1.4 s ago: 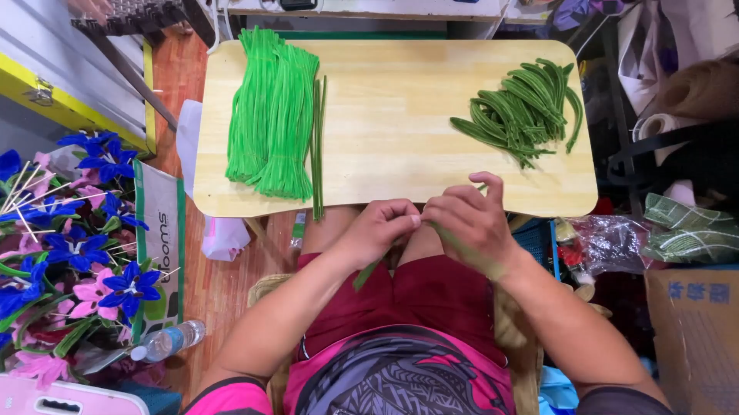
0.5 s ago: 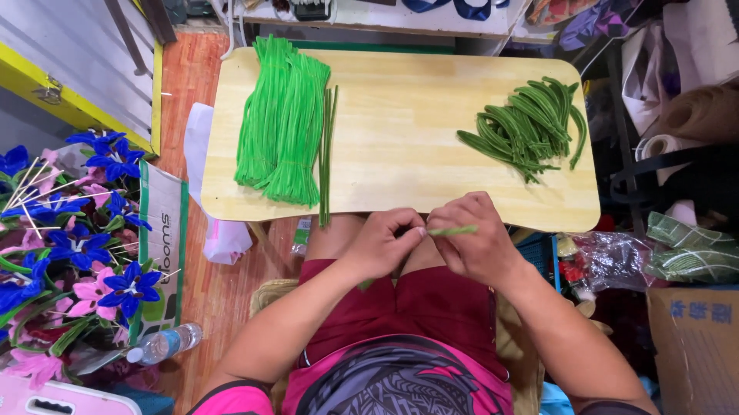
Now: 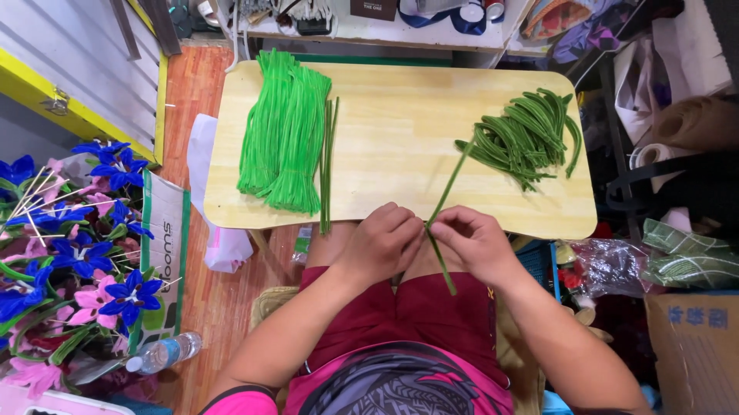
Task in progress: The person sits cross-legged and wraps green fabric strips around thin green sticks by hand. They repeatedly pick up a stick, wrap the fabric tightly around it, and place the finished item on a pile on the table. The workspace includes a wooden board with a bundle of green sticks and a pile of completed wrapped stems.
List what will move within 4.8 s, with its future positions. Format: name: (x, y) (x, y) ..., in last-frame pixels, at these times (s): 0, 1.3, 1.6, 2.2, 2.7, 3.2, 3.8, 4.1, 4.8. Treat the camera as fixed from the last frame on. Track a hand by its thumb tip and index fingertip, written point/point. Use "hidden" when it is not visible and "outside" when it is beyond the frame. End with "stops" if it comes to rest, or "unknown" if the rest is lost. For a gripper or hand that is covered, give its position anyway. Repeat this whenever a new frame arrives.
dark green pipe-cleaner leaf: (427, 226) (426, 222) (424, 211) (429, 228) (428, 264) (431, 256) (434, 293) (429, 290) (422, 271)
left hand: (425, 228)/(420, 227) (421, 215)/(427, 214) (415, 199)/(419, 199) (427, 230)/(423, 219) (422, 253)/(425, 252) (421, 237)/(425, 234) (426, 274)/(427, 269) (414, 261)/(416, 262) (396, 238)/(399, 235)
right hand: (433, 225)/(432, 225) (434, 214)/(434, 209) (427, 213)/(424, 208) (434, 229)/(431, 226) (437, 262)/(434, 258) (435, 261)/(434, 253) (440, 295)/(432, 293) (435, 300)/(428, 294) (428, 281)/(418, 277)

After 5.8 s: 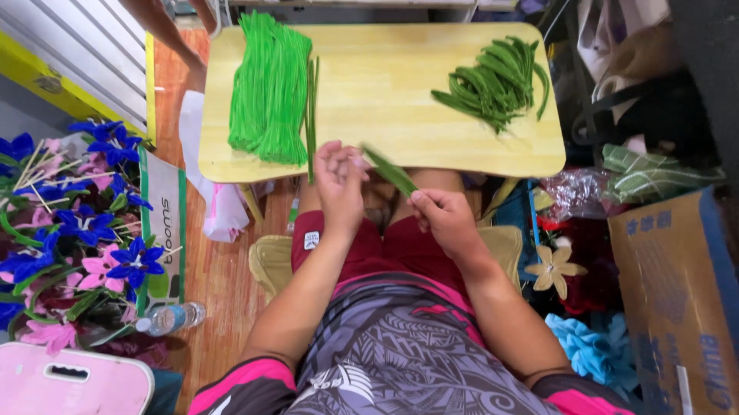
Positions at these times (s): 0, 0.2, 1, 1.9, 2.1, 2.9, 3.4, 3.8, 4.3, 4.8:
dark green pipe-cleaner leaf: (391, 172) (400, 156) (389, 178) (376, 173) (384, 160) (399, 181) (396, 180) (397, 186) (398, 192) (407, 198)
left hand: (357, 159)/(337, 145) (419, 221)/(419, 176) (398, 209)/(414, 172) (391, 209)/(408, 160) (411, 198)/(414, 166) (414, 183)/(411, 186) (408, 184)/(406, 188) (411, 187)/(406, 191) (413, 193)/(409, 194) (424, 203)/(415, 208)
right hand: (416, 193)/(409, 206) (425, 181)/(419, 200) (406, 194)/(415, 170) (412, 180)/(414, 175) (423, 164)/(425, 164) (422, 181)/(422, 180) (432, 185)/(433, 183) (437, 194)/(436, 197) (441, 199)/(449, 207) (431, 182)/(433, 183)

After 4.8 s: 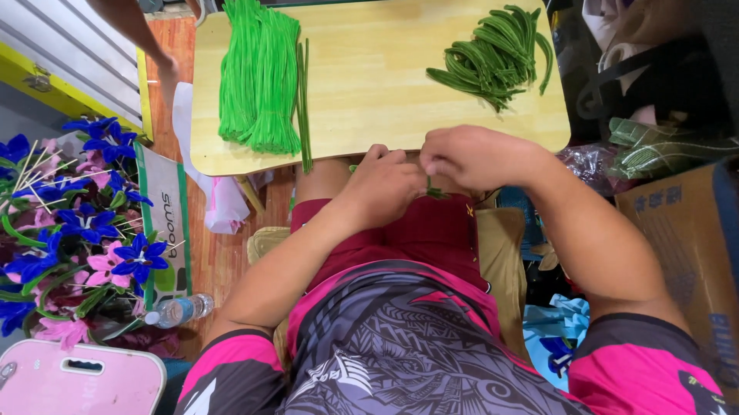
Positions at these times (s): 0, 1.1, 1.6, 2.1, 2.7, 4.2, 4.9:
dark green pipe-cleaner leaf: (404, 184) (394, 144) (397, 158) (399, 165) (393, 166) (377, 140) (476, 46)
left hand: (422, 189)/(413, 194) (408, 138)/(409, 147) (401, 165)/(399, 170) (407, 163)/(402, 169) (407, 164)/(411, 176) (392, 139)/(395, 136) (329, 129)/(334, 128)
right hand: (427, 166)/(430, 168) (418, 143)/(421, 149) (412, 154)/(412, 153) (412, 161)/(414, 164) (417, 163)/(419, 162) (414, 172)/(409, 185) (510, 69)/(501, 88)

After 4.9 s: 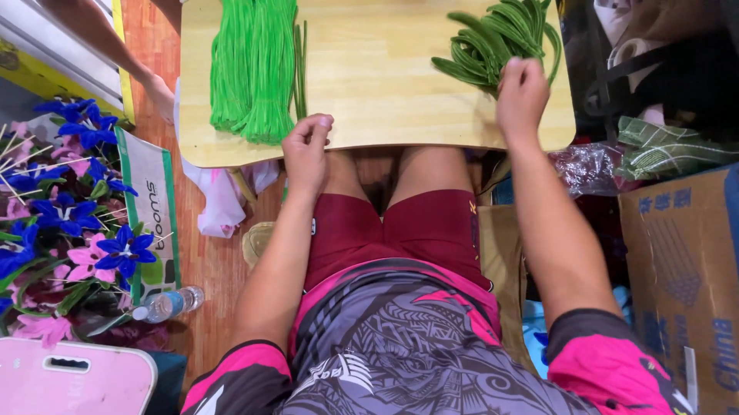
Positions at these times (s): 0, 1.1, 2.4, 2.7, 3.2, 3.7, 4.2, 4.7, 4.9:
dark green pipe cleaner: hidden (321, 94) (388, 93) (371, 84) (384, 78) (379, 117) (399, 125) (386, 124) (378, 133)
dark green pipe cleaner: hidden hidden (367, 66) (359, 69) (344, 72) stops
pair of dark green pipe cleaners: (299, 86) (310, 88) (312, 92) stops
left hand: (325, 120)/(331, 119) (354, 143)/(352, 127) (336, 86)/(343, 71) (363, 83)/(363, 63) (351, 82)/(342, 60) (341, 66)/(357, 70) (391, 95)/(407, 111) (377, 90)/(391, 120) (360, 91)/(368, 116)
right hand: (517, 61)/(506, 81) (323, 104)/(338, 104) (379, 79)/(384, 78) (372, 92)/(377, 89) (382, 78)/(381, 75) (384, 148)/(385, 128) (395, 155)/(396, 179) (397, 158)/(402, 186) (393, 159)/(416, 155)

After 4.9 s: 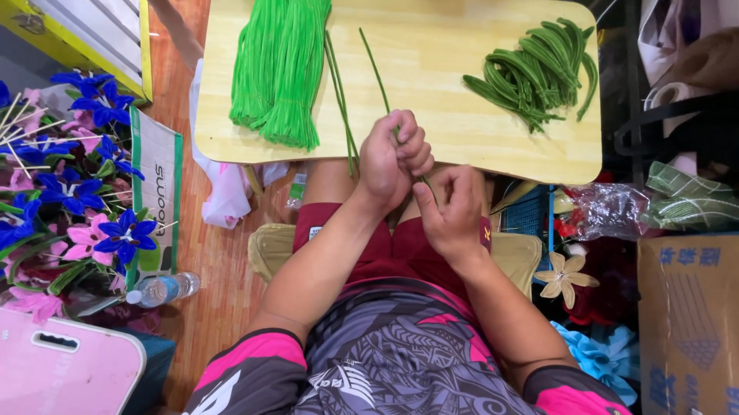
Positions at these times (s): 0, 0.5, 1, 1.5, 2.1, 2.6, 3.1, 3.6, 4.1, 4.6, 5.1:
dark green pipe cleaner: (409, 156) (391, 161) (376, 162) (360, 141) (379, 141) (415, 162) (394, 159) hidden hidden hidden hidden
dark green pipe cleaner: (383, 92) (383, 92) (383, 92) (390, 98) (423, 159) (437, 165) (425, 171) (424, 180) (446, 234) (446, 240) (497, 165)
left hand: (396, 111)/(401, 137) (358, 110)/(364, 134) (322, 106)/(331, 130) (363, 145)/(369, 132) (384, 141)/(379, 133) (417, 164)/(422, 160) (408, 152)/(416, 149) (339, 119)/(350, 123) (447, 178)/(451, 180) (450, 180)/(451, 187) (457, 188)/(468, 177)
right hand: (420, 183)/(443, 182) (414, 183)/(413, 172) (415, 183)/(417, 171) (407, 148)/(389, 138) (427, 159)/(425, 155) (435, 156)/(437, 152) (427, 178)/(443, 145) (500, 203)/(502, 195) (451, 172)/(445, 154) (450, 173)/(446, 153) (548, 129)/(529, 113)

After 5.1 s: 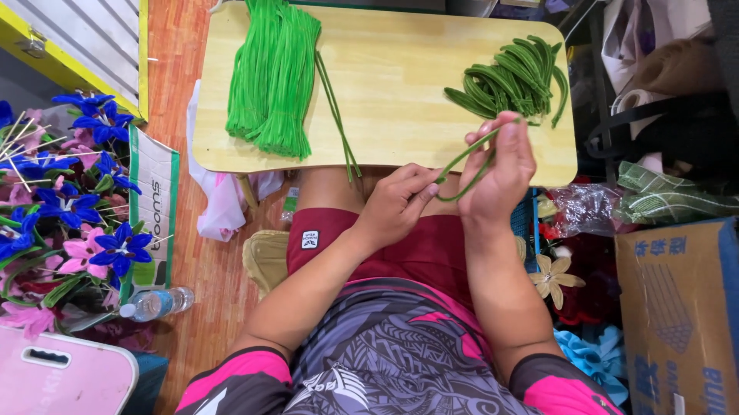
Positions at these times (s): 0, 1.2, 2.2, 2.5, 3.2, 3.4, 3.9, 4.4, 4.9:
dark green pipe cleaner: hidden (406, 186) (389, 255) (399, 253) (376, 233) (377, 229) (378, 173) (389, 230) (383, 243)
dark green pipe cleaner: (468, 156) (445, 172) (413, 235) (414, 226) (407, 214) (408, 210) (407, 192) (408, 205) (391, 170)
left hand: (437, 184)/(447, 174) (403, 187)/(400, 200) (406, 248)/(406, 235) (408, 232)/(412, 218) (405, 208)/(413, 204) (403, 207)/(409, 199) (408, 190)/(409, 195) (401, 202)/(412, 195) (402, 196)/(396, 209)
right hand: (515, 127)/(498, 113) (421, 190)/(397, 174) (425, 227)/(427, 226) (424, 220)/(426, 225) (419, 211)/(415, 220) (417, 208)/(415, 211) (410, 196)/(413, 195) (415, 203)/(410, 209) (408, 199)/(408, 199)

